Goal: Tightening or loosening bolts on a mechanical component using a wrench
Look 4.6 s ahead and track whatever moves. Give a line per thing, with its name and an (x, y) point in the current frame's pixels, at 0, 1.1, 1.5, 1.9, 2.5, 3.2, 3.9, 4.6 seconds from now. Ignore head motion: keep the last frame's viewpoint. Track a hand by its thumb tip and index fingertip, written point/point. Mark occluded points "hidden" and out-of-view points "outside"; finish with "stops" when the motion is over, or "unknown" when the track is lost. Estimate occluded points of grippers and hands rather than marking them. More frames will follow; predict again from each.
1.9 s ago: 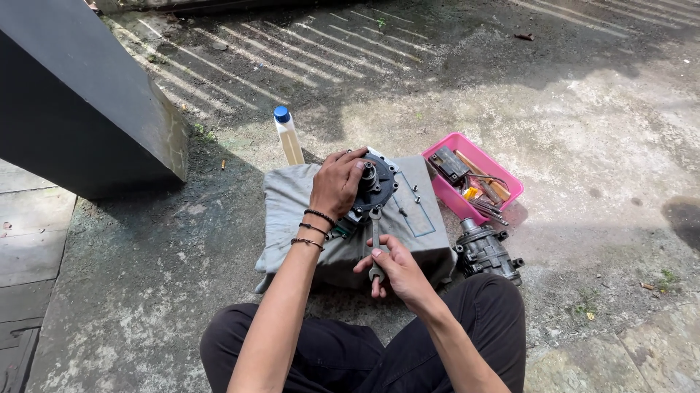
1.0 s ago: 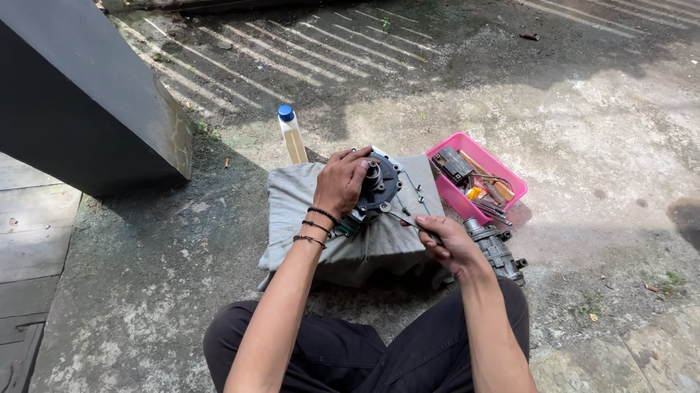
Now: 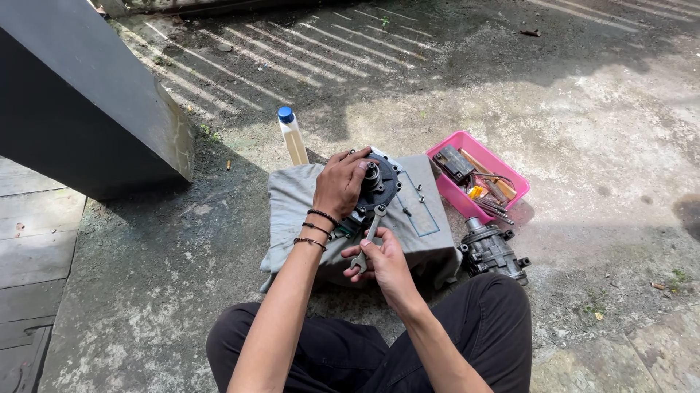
metal open-end wrench: (370, 237) (383, 242) (368, 233) (365, 238) (368, 236) (432, 234) (373, 240) (424, 214)
right hand: (366, 241)/(369, 233) (384, 249)/(383, 239) (365, 237)/(366, 229) (360, 244)/(363, 236) (364, 241)/(366, 233) (439, 243)/(427, 229) (373, 249)/(372, 236) (428, 216)/(421, 214)

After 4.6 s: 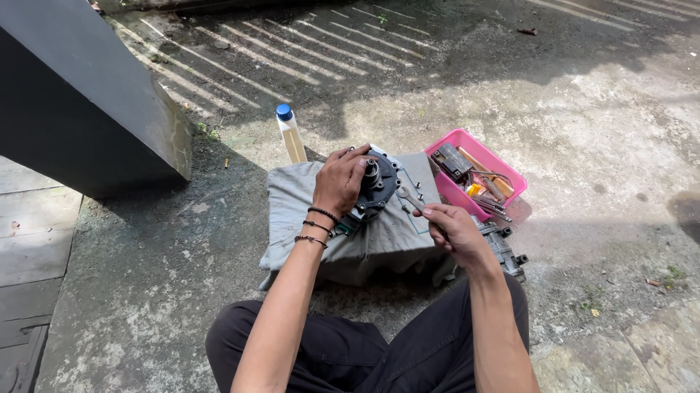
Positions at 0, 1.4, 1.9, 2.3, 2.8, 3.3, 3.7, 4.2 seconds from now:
metal open-end wrench: (423, 211) (417, 224) (380, 234) (373, 234) (379, 229) (423, 227) (381, 235) (383, 232)
right hand: (427, 212)/(420, 211) (420, 227)/(409, 221) (379, 241)/(376, 233) (370, 237)/(371, 231) (376, 230)/(376, 225) (428, 227)/(417, 221) (381, 238)/(379, 233) (382, 229)/(379, 224)

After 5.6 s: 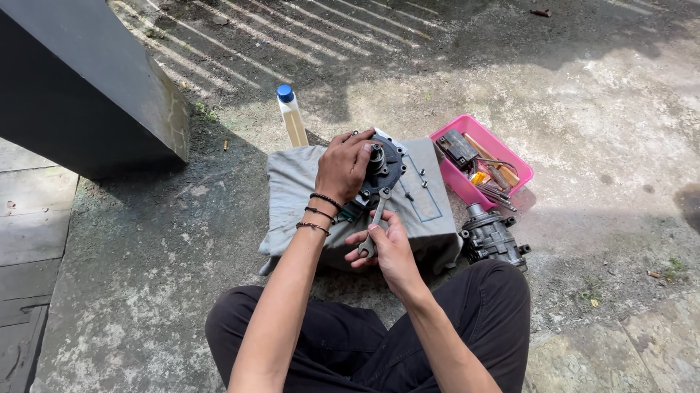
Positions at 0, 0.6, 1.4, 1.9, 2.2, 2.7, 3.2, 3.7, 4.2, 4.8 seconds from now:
metal open-end wrench: (375, 222) (414, 210) (378, 222) (381, 220) (450, 193) (381, 225) (413, 208) (398, 229) (375, 222) (425, 216)
right hand: (374, 224)/(375, 212) (423, 208)/(417, 201) (378, 228)/(378, 214) (382, 223)/(380, 213) (457, 199)/(445, 192) (383, 232)/(381, 219) (421, 209)/(413, 204) (401, 234)/(397, 221) (374, 223)/(376, 214) (431, 222)/(418, 208)

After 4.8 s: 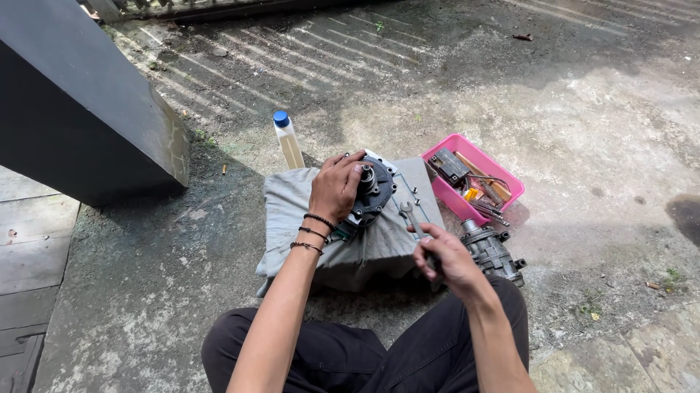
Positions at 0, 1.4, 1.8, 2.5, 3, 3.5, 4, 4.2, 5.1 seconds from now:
metal open-end wrench: (418, 231) (392, 243) (371, 240) (408, 233) (397, 245) (376, 247) (370, 242) (383, 239) (382, 246)
right hand: (424, 237)/(410, 224) (396, 248)/(390, 236) (371, 244)/(370, 234) (420, 236)/(407, 225) (396, 253)/(387, 241) (375, 255)/(370, 245) (367, 245)/(364, 237) (382, 243)/(376, 236) (384, 254)/(385, 243)

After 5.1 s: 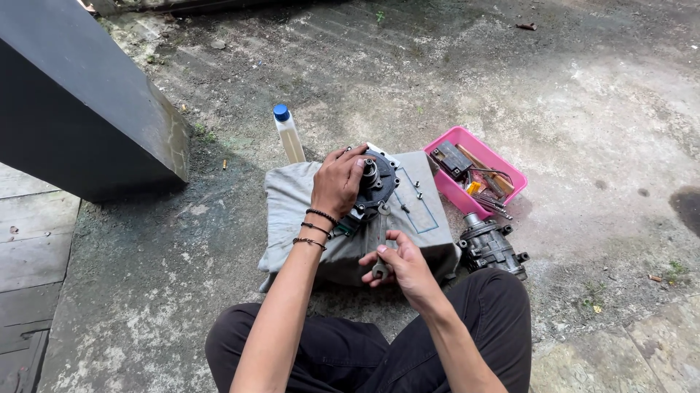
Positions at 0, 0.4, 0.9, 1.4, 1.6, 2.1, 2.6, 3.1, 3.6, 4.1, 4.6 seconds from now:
metal open-end wrench: (382, 238) (375, 235) (417, 227) (380, 239) (379, 234) (374, 235) (420, 231) (376, 237) (389, 229) (404, 237) (371, 236)
right hand: (383, 246)/(384, 236) (375, 238)/(378, 230) (431, 230)/(419, 216) (384, 245)/(382, 233) (381, 241)/(375, 231) (374, 237)/(372, 229) (428, 240)/(417, 225) (375, 245)/(377, 230) (395, 230)/(392, 221) (406, 243)/(403, 227) (370, 243)/(375, 230)

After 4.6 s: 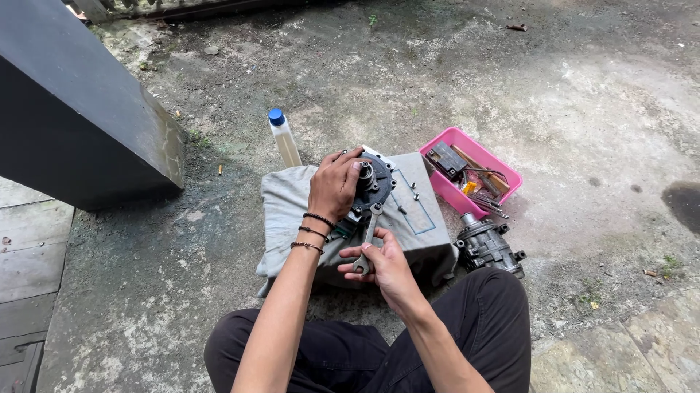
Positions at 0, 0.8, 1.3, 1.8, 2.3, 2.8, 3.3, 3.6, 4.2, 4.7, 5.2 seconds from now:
metal open-end wrench: (369, 237) (444, 212) (372, 237) (404, 223) (402, 236) (376, 240) (370, 238) (368, 238) (355, 230) (400, 226) (392, 240)
left hand: (357, 163)/(370, 161) (358, 162)/(370, 160) (357, 163)/(370, 161) (355, 162)/(368, 160) (357, 162)/(370, 159) (356, 163)/(370, 160) (357, 163)/(370, 162) (357, 163)/(370, 162) (353, 167)/(369, 164) (347, 177)/(369, 162) (348, 178)/(369, 160)
right hand: (367, 243)/(372, 230) (450, 218)/(437, 206) (372, 241)/(370, 233) (409, 219)/(403, 216) (412, 237)/(401, 224) (376, 249)/(372, 240) (367, 246)/(367, 236) (365, 245)/(365, 235) (348, 230)/(349, 224) (407, 225)/(399, 223) (393, 245)/(388, 232)

